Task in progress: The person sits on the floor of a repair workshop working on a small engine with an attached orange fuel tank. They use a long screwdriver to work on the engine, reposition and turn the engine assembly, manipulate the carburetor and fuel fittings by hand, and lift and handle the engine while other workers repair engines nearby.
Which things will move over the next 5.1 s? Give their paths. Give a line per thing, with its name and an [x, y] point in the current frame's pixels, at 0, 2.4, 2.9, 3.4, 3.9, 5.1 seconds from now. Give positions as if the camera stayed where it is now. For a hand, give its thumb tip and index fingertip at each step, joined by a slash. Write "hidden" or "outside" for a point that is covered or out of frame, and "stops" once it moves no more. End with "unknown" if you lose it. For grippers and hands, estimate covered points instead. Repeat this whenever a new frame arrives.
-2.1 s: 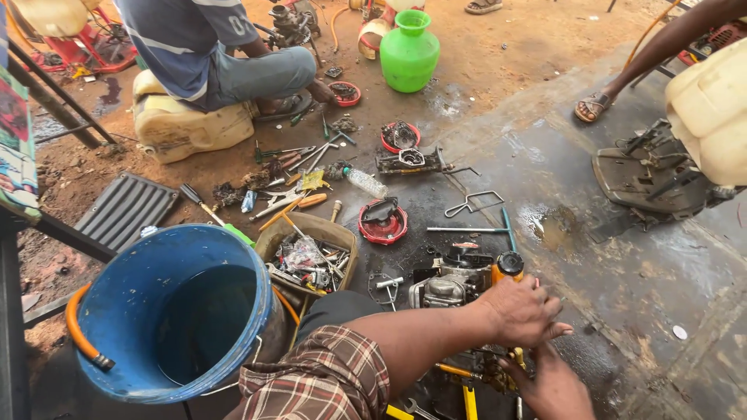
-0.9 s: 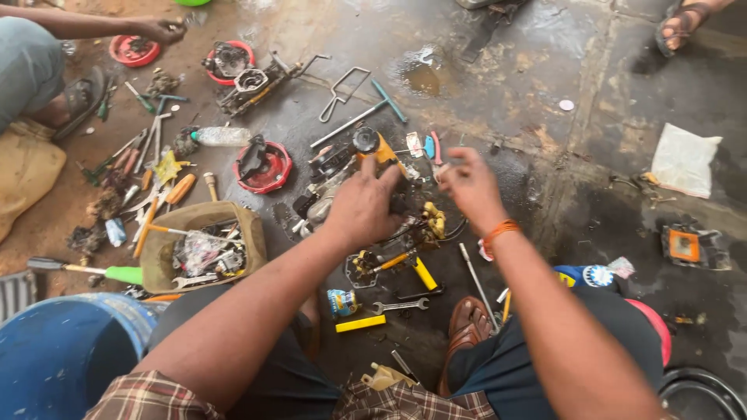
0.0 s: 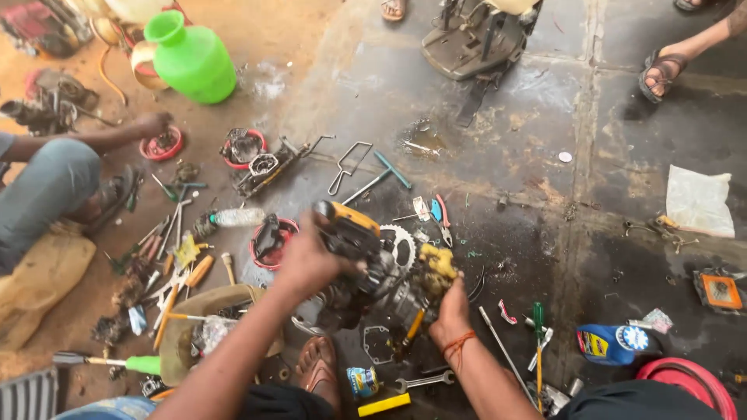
small engine with orange fuel tank: [371, 278] [400, 330] [371, 337] [373, 359] [365, 347] [367, 348]
left hand: [365, 271]/[330, 222] [416, 341]/[404, 321] [372, 350]/[338, 300] [365, 375]/[338, 333] [348, 369]/[343, 318] [348, 366]/[346, 316]
right hand: [464, 278]/[438, 269] [473, 348]/[456, 342] [444, 343]/[425, 340] [455, 355]/[439, 351] [435, 359]/[425, 357] [429, 338]/[416, 329]

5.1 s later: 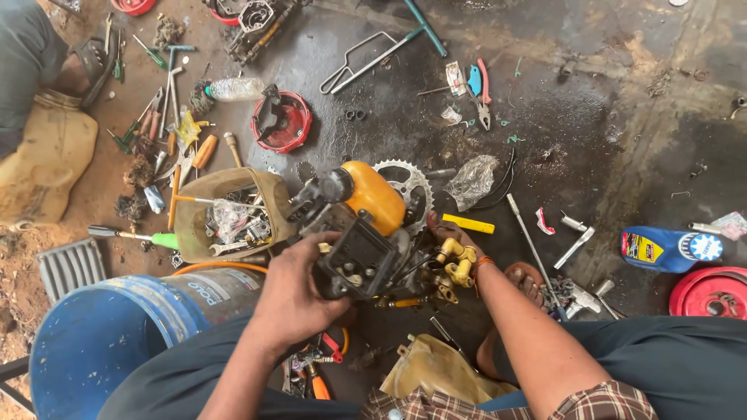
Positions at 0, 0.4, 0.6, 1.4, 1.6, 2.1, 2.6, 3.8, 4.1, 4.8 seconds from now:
small engine with orange fuel tank: [376, 247] [399, 260] [391, 261] [347, 274] [345, 262] [410, 230] [434, 214] [397, 208] [362, 218] [368, 225]
left hand: [346, 295]/[339, 238] [384, 319]/[371, 255] [369, 321]/[360, 260] [295, 289]/[263, 238] [293, 255]/[259, 213] [409, 226]/[346, 182] [453, 168]/[394, 119] [305, 182]/[318, 188] [282, 188]/[290, 193] [287, 181]/[281, 160]
right hand: [446, 221]/[432, 212] [460, 257]/[445, 265] [458, 271]/[450, 272] [450, 252]/[427, 250] [471, 232]/[440, 224] [536, 217]/[499, 197] [538, 194]/[486, 212] [520, 186]/[488, 196] [479, 202]/[453, 187] [493, 191]/[466, 184]

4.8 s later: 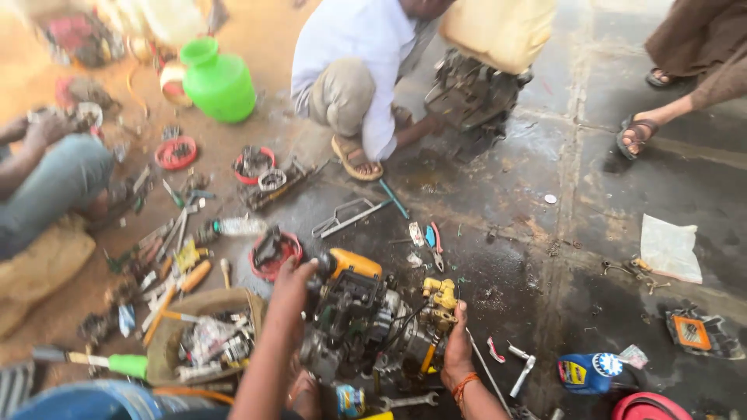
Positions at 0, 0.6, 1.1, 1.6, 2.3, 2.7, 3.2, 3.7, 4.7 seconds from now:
small engine with orange fuel tank: [368, 321] [377, 327] [374, 332] [360, 324] [362, 312] [373, 321] [381, 312] [368, 312] [375, 310]
left hand: [318, 268]/[311, 256] [372, 329]/[348, 289] [374, 314]/[321, 283] [375, 323]/[336, 288] [378, 306]/[348, 288] [384, 308]/[340, 268] [383, 316]/[356, 281] [382, 314]/[356, 282] [381, 308]/[355, 284]
right hand: [466, 304]/[444, 302] [471, 311]/[456, 312] [503, 215]/[529, 185] [354, 262]/[347, 212] [372, 287]/[360, 248] [424, 238]/[425, 201] [386, 76]/[384, 87] [158, 87]/[152, 94] [537, 124]/[534, 141]

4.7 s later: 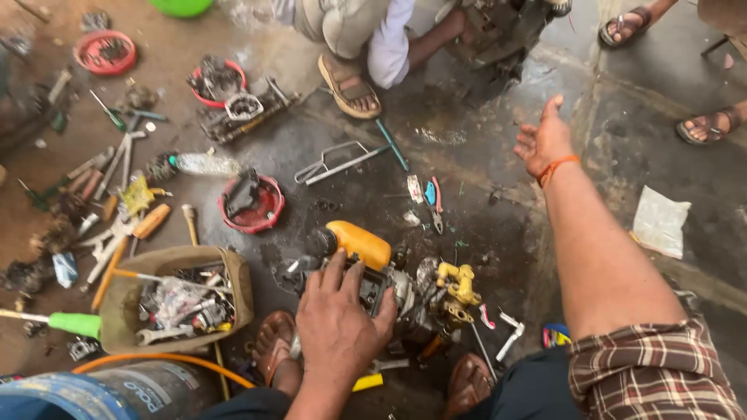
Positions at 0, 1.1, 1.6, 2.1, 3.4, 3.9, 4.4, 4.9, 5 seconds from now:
small engine with orange fuel tank: [379, 294] [359, 286] [369, 302] [395, 303] [382, 282] [368, 300] [356, 318] [405, 315] [409, 317]
small steel spanner: hidden hidden hidden hidden hidden [146, 136] [133, 181] [487, 265] [489, 277]
left hand: [387, 292]/[356, 262] [413, 283]/[386, 261] [418, 301]/[393, 276] [419, 300]/[390, 274] [413, 275]/[390, 255] unknown
right hand: [558, 96]/[542, 114] [270, 113]/[276, 121] [164, 206]/[141, 189] outside/[105, 371] [189, 343]/[181, 296] [185, 129]/[194, 114] [150, 193]/[157, 209] [482, 267]/[484, 252] [485, 269]/[491, 258]

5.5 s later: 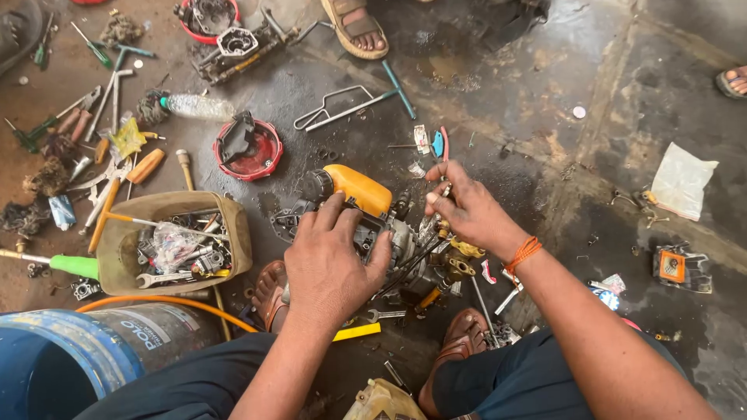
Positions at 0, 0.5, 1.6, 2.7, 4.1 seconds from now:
small engine with orange fuel tank: [379, 239] [376, 224] [373, 211] [379, 221] [373, 234]
small steel spanner: [433, 211] [431, 206] [417, 218] [422, 204] [439, 207]
left hand: [385, 237]/[356, 213] [385, 233]/[355, 205] [381, 231]/[355, 199] [382, 231]/[357, 198] [380, 254]/[357, 221]
right hand: [431, 196]/[431, 182] [430, 186]/[430, 188] [412, 196]/[412, 200] [418, 184]/[420, 187] [443, 194]/[447, 201]

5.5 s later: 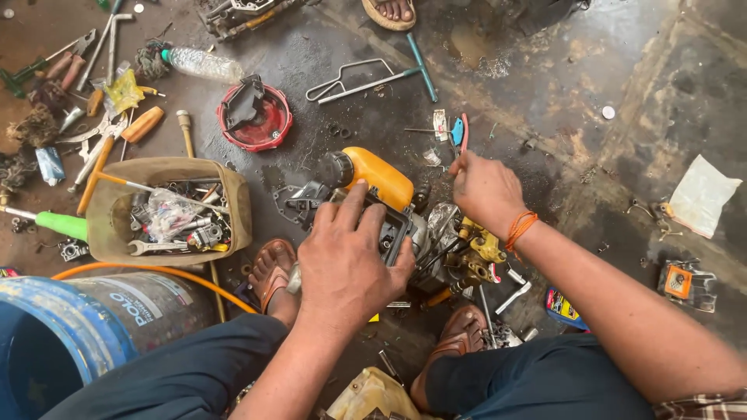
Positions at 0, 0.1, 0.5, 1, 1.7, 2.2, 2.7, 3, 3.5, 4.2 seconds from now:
small steel spanner: [454, 217] [453, 217] [450, 211] [453, 209] [441, 215] [450, 213] [446, 206] [446, 207] [440, 206] [456, 195]
right hand: [462, 177]/[453, 177] [462, 176]/[454, 175] [458, 173]/[450, 172] [463, 181]/[453, 183] [443, 191]/[439, 198] [463, 175]/[458, 171] [462, 167]/[459, 162] [461, 170]/[457, 164] [433, 174]/[429, 177] [458, 172]/[458, 170]

